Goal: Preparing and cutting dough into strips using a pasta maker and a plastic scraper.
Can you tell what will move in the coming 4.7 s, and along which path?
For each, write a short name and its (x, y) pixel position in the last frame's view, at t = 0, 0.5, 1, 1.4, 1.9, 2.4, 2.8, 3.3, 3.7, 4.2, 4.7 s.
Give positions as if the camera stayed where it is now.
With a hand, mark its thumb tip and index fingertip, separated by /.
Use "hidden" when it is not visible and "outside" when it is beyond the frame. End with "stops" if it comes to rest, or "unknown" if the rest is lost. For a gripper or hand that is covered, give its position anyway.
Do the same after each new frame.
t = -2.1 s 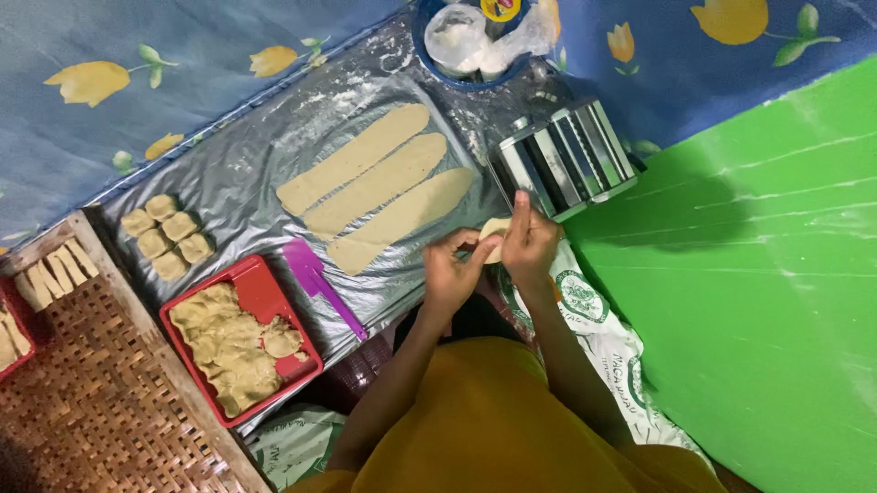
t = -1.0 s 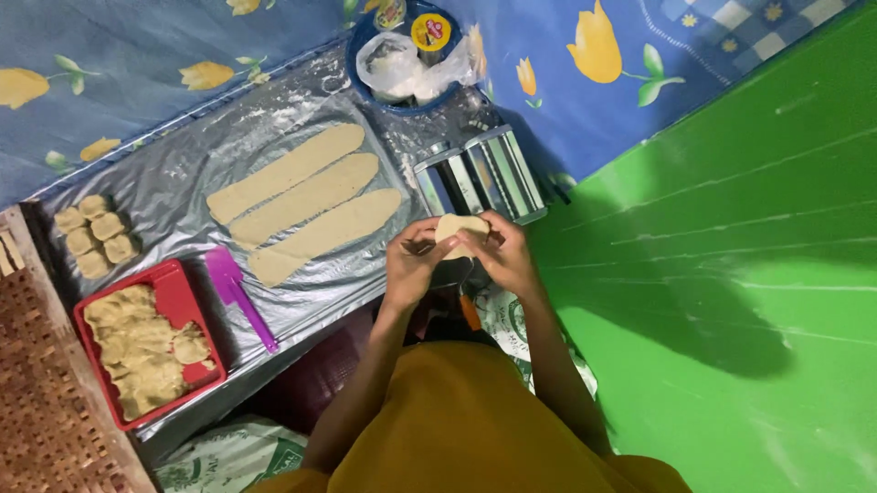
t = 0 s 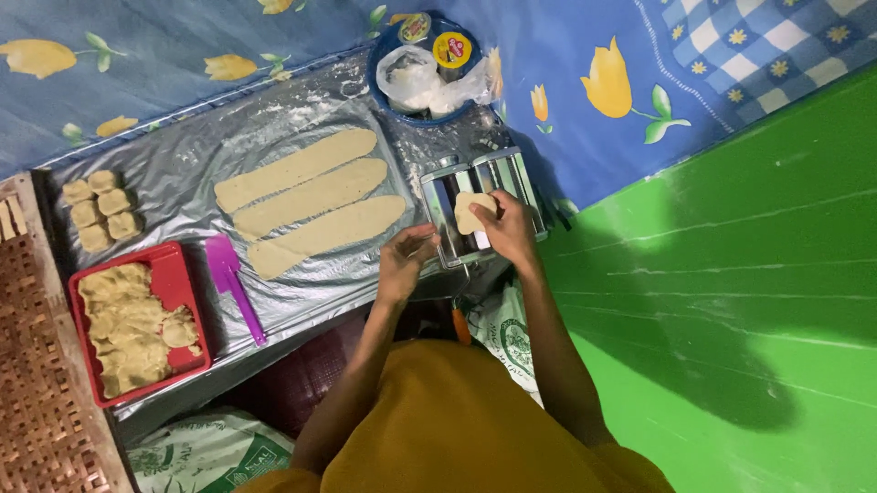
pasta maker crank with orange handle: (460, 323) (460, 323) (460, 323) (446, 306) (438, 317) (430, 314) (429, 321) (452, 326) (481, 326) (508, 317) (508, 320)
left hand: (436, 241)/(433, 229) (447, 202)/(451, 183) (471, 206)/(483, 199) (469, 201)/(481, 194) (464, 205)/(479, 199) (465, 209)/(478, 197) (466, 204)/(480, 196) (458, 205)/(463, 180) (417, 205)/(437, 211) (436, 219)/(450, 217) (435, 222)/(449, 218)
right hand: (472, 208)/(482, 203) (464, 201)/(470, 194) (497, 271)/(497, 268) (434, 308)/(438, 324) (422, 316)/(437, 330) (414, 310)/(428, 331) (411, 325)/(418, 342) (448, 334)/(470, 346) (465, 329)/(484, 344) (488, 313)/(499, 335) (488, 313)/(495, 335)

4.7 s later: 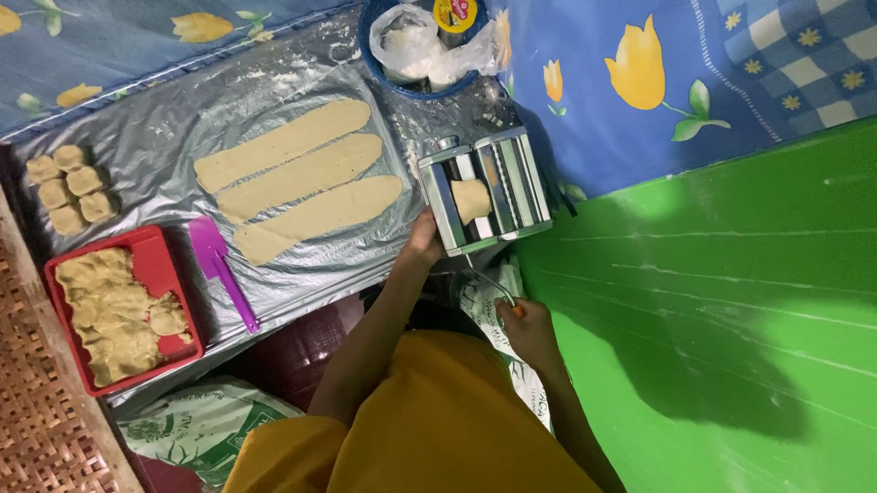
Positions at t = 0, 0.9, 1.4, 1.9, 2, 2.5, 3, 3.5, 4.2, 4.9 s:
pasta maker crank with orange handle: (517, 310) (536, 296) (537, 287) (525, 282) (525, 282) (525, 280) (505, 282) (503, 275) (503, 275) (443, 300)
right hand: (497, 303)/(504, 325) (520, 286)/(529, 309) (524, 278)/(526, 291) (513, 276)/(516, 291) (513, 275)/(515, 289) (513, 273)/(517, 293) (494, 277)/(502, 299) (496, 275)/(501, 282) (494, 270)/(503, 292) (431, 305)/(429, 301)

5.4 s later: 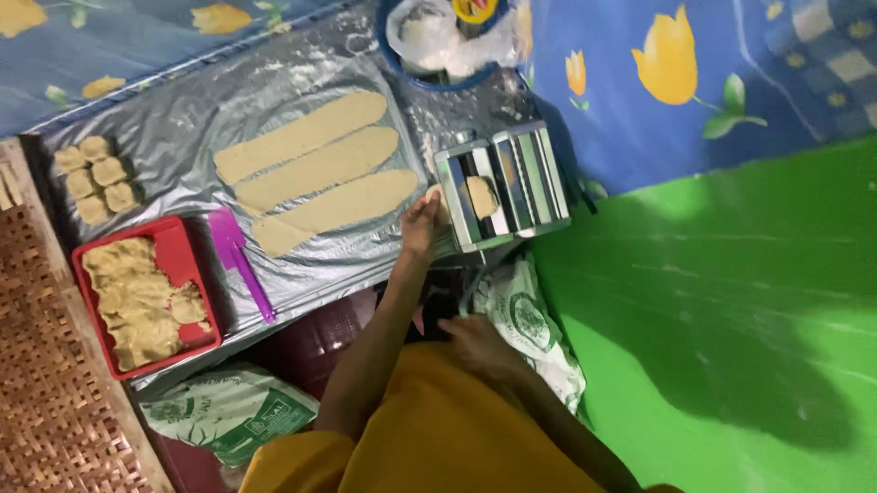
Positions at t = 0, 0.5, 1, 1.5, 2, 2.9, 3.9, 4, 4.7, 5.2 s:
pale dough piece: (476, 199) (428, 199) (416, 205) (409, 204) (403, 212) (400, 223) (359, 240) (352, 243) (322, 277) (322, 266)
pasta maker crank with orange handle: (459, 315) (534, 287) (482, 283) (438, 307) (497, 307) (447, 299) (514, 275) (508, 292) stops
left hand: (434, 190)/(437, 199) (419, 202)/(420, 197) (404, 214)/(406, 210) (391, 213)/(394, 208) (370, 223)/(374, 217) (359, 247)/(360, 240) (313, 258)/(320, 254) (310, 262)/(316, 257) (286, 304)/(299, 292) (257, 285)/(273, 282)
right hand: (438, 322)/(455, 337) (518, 288)/(535, 310) (480, 284)/(489, 302) (426, 320)/(440, 338) (495, 311)/(510, 333) (431, 303)/(441, 321) (519, 267)/(535, 272) (520, 275)/(539, 278) (395, 250)/(360, 259) (424, 221)/(395, 215)

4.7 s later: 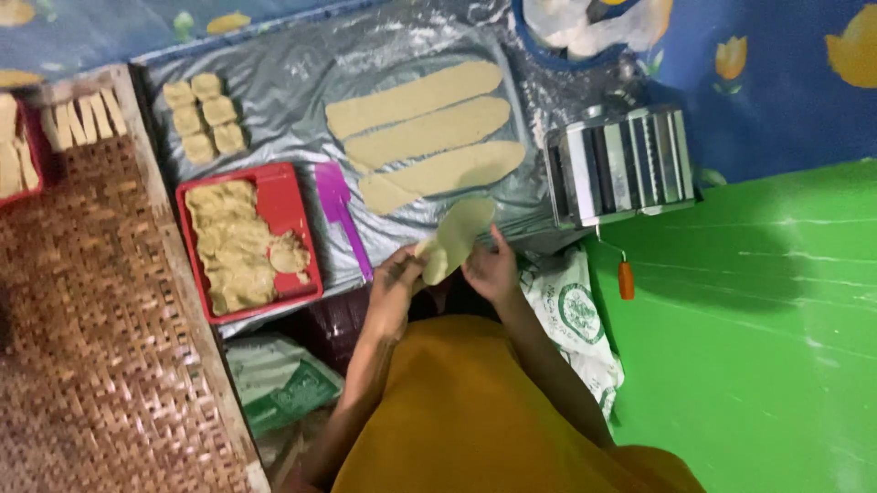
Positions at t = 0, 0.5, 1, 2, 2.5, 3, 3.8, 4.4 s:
pale dough piece: (456, 236) (447, 227) (456, 207) (454, 210) stops
left hand: (420, 257)/(429, 249) (380, 237)/(390, 238) (390, 212)/(386, 213) (387, 227)/(377, 217) (434, 229)/(430, 200) (466, 240)/(447, 204) (451, 239)/(411, 207) (438, 242)/(398, 213)
right hand: (496, 225)/(462, 230) (528, 201)/(499, 192) (534, 177)/(521, 166) (535, 181)/(536, 167) (483, 199)/(484, 176) (467, 212)/(473, 178) (486, 203)/(507, 170) (485, 202)/(506, 169)

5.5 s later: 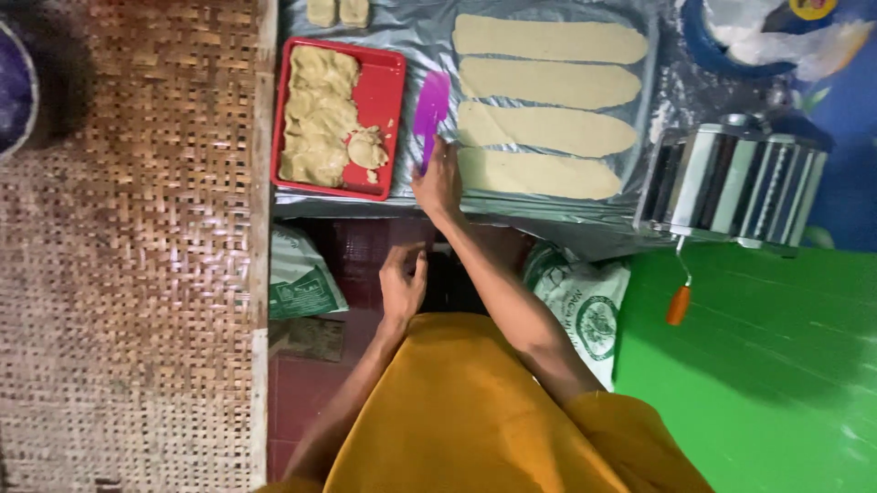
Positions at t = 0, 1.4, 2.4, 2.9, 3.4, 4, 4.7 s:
purple plastic scraper: (430, 120) (481, 172) (482, 227) (492, 232) (490, 227) (497, 184) (500, 210)
left hand: (419, 255)/(420, 244) (477, 191)/(483, 169) (480, 190)/(479, 175) (436, 169)/(435, 163) (393, 168)/(394, 163) (408, 180)/(404, 173) (473, 195)/(476, 192)
right hand: (415, 163)/(438, 133) (480, 221)/(491, 217) (485, 267)/(486, 275) (498, 273)/(491, 277) (497, 266)/(492, 273) (502, 220)/(503, 229) (500, 244)/(495, 252)

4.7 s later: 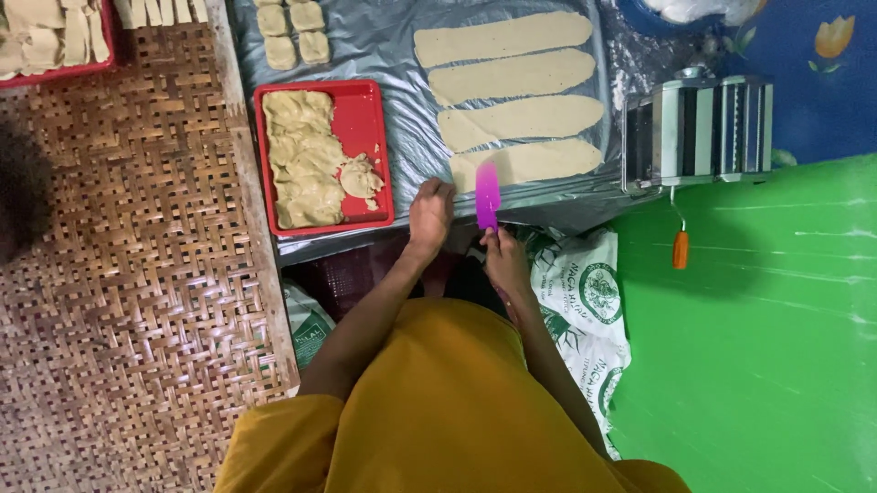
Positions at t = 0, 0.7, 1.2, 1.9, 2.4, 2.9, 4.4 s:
purple plastic scraper: (486, 200) (473, 196) (475, 198) (479, 182) stops
left hand: (450, 193)/(451, 189) (366, 183)/(359, 158) (372, 171)/(368, 169) (376, 185)/(375, 174) (369, 186)/(372, 170) (373, 179)/(369, 161) (367, 181)/(371, 174)
right hand: (489, 232)/(485, 241) (479, 232)/(476, 236) (482, 230)/(477, 242) (484, 215)/(483, 217) stops

